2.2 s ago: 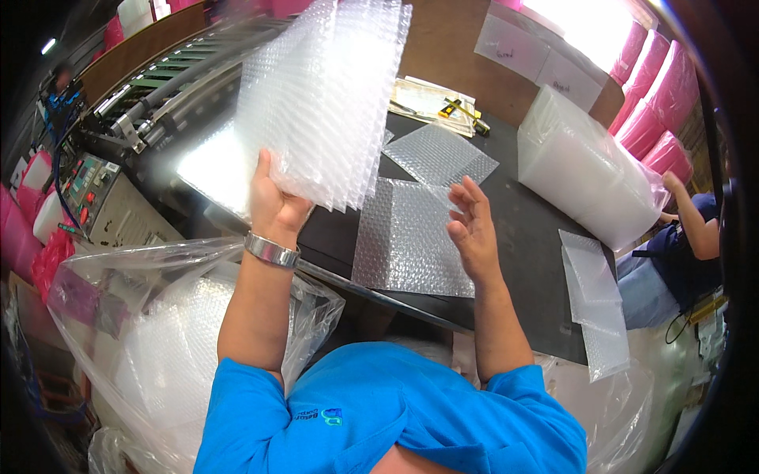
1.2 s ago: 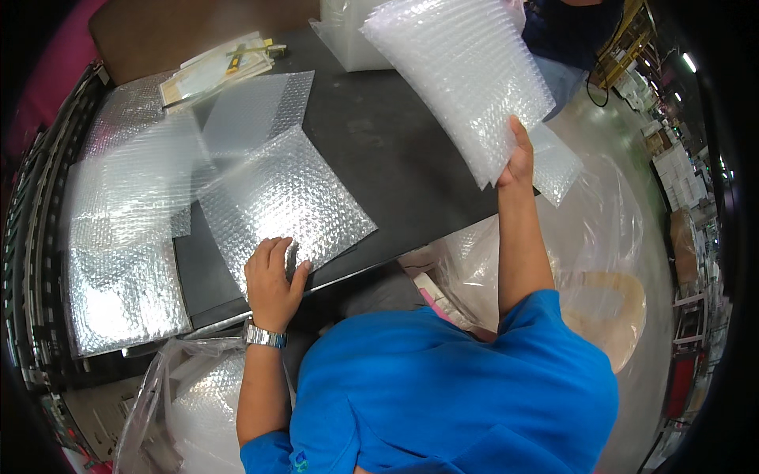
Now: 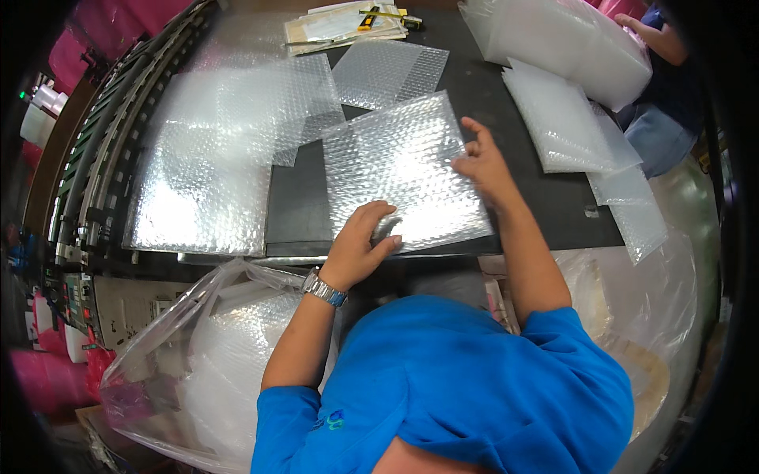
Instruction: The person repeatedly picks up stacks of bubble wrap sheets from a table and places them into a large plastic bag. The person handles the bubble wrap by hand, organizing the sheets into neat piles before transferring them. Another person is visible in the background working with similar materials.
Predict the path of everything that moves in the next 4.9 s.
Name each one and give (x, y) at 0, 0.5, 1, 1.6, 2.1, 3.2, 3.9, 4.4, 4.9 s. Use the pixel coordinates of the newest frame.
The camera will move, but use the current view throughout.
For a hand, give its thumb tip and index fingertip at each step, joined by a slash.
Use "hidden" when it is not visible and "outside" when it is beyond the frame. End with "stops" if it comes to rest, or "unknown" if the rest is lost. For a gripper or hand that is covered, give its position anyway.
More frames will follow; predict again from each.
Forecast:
stack of bubble wrap sheets: (401, 175) (449, 232) (407, 196) (392, 194) (389, 195) (411, 116) (432, 114) (421, 98) (418, 117)
bubble wrap sheet: hidden hidden hidden hidden (269, 100) (269, 100) (315, 130) (287, 133) (364, 203)
left hand: (399, 242)/(392, 211) (401, 218)/(365, 160) (322, 169)/(309, 145) (371, 258)/(369, 232) (353, 259)/(356, 240) (296, 237)/(278, 227) (404, 202)/(394, 179) (359, 178)/(346, 155) (303, 175)/(319, 150)
right hand: (451, 166)/(459, 126) (498, 223)/(466, 192) (470, 164)/(464, 143) (399, 154)/(393, 131) (407, 152)/(398, 122) (460, 110)/(450, 106) (469, 118)/(449, 116) (462, 105)/(457, 94) (497, 123)/(479, 101)

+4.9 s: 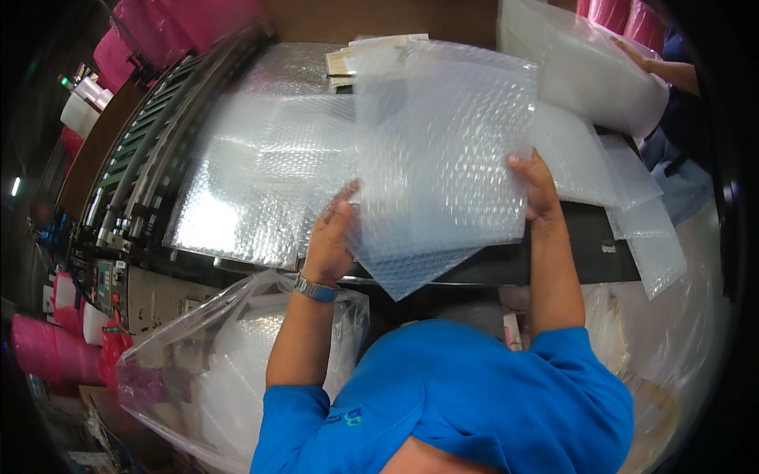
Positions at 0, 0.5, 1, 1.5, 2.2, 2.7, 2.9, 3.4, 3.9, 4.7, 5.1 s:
stack of bubble wrap sheets: (441, 154) (410, 180) (422, 90) (371, 171) (377, 240) (441, 190) (447, 129) (506, 128) (487, 61) (379, 150) (385, 155)
bubble wrap sheet: hidden (325, 231) (372, 220) (369, 253) hidden hidden hidden hidden hidden hidden hidden
bubble wrap sheet: hidden hidden hidden hidden hidden hidden (226, 140) (239, 132) (295, 143) hidden hidden
left hand: (337, 201)/(353, 180) (348, 209)/(350, 182) (403, 291)/(393, 253) (331, 291)/(326, 280) (339, 288)/(325, 272) (378, 250)/(335, 202) (316, 178)/(308, 153) (256, 158)/(241, 152) (344, 164)/(343, 165) (371, 200)/(364, 194) (377, 222)/(377, 210)
right hand: (514, 161)/(501, 139) (475, 187)/(457, 180) (489, 73)/(473, 66) (402, 135)/(396, 129) (431, 212)/(423, 189) (493, 168)/(495, 126) (505, 172)/(499, 133) (541, 163)/(511, 144) (526, 94)/(488, 84) (413, 123)/(403, 111) (407, 122)/(408, 118)

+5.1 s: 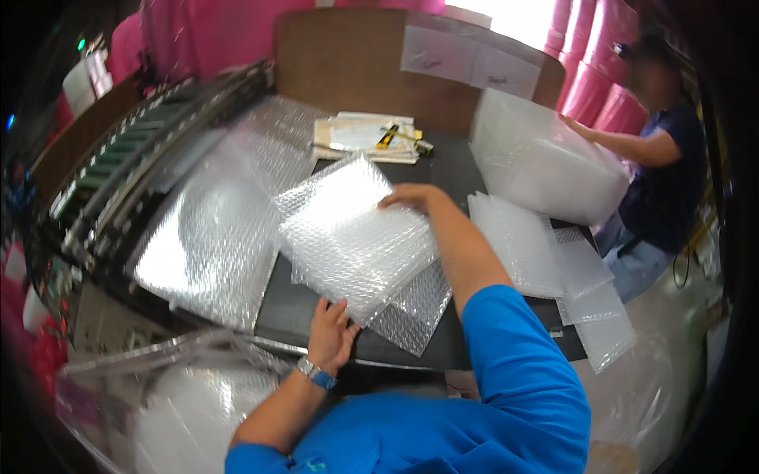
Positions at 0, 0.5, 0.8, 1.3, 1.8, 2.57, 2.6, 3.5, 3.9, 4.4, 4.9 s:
stack of bubble wrap sheets: (356, 237) (346, 237) (344, 245) (372, 293) (396, 212) (383, 256) (380, 255) (316, 210) (348, 245) (312, 238) (178, 211)
left hand: (340, 302)/(341, 289) (341, 298)/(331, 288) (333, 281)/(322, 277) (338, 310)/(315, 287) (326, 303)/(300, 245) (332, 299)/(308, 270) (331, 299)/(305, 270) (284, 275)/(254, 243) (314, 321)/(301, 298) (291, 295)/(260, 274) (185, 300)/(144, 292)
right hand: (382, 208)/(382, 202) (371, 204)/(370, 200) (365, 207)/(363, 199) (425, 281)/(418, 244) (472, 293)/(499, 226) (423, 302)/(433, 255) (421, 300)/(432, 254) (456, 253)/(495, 167) (416, 270)/(403, 228) (397, 258)/(402, 225) (387, 271)/(389, 248)

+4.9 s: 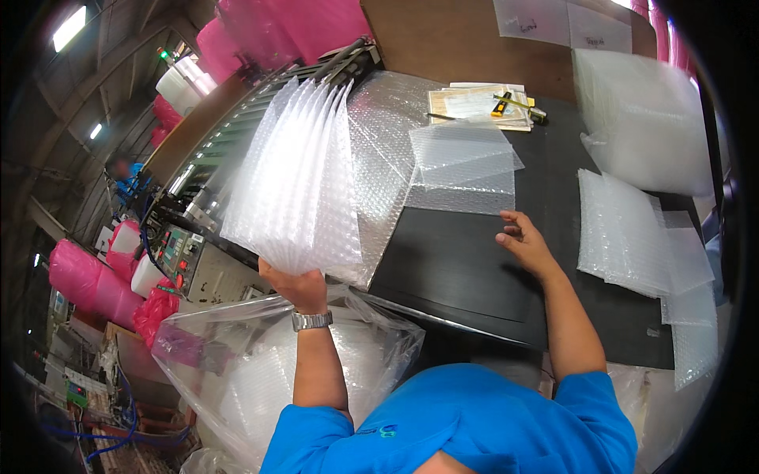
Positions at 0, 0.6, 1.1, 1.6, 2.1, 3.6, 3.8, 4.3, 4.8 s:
stack of bubble wrap sheets: (296, 180) (284, 180) (284, 177) (284, 177) (301, 196) (304, 173) (304, 182) (343, 173) (349, 176)
left hand: (302, 256)/(262, 249) (307, 262)/(263, 246) (309, 241)/(268, 242) (311, 239)/(269, 239) (286, 236)/(310, 221) (287, 236)/(306, 217) (293, 233)/(308, 214) (362, 246)/(317, 235) (368, 250)/(322, 238)
right hand: (498, 238)/(501, 215) (495, 246)/(496, 224) (494, 248)/(495, 228) stops

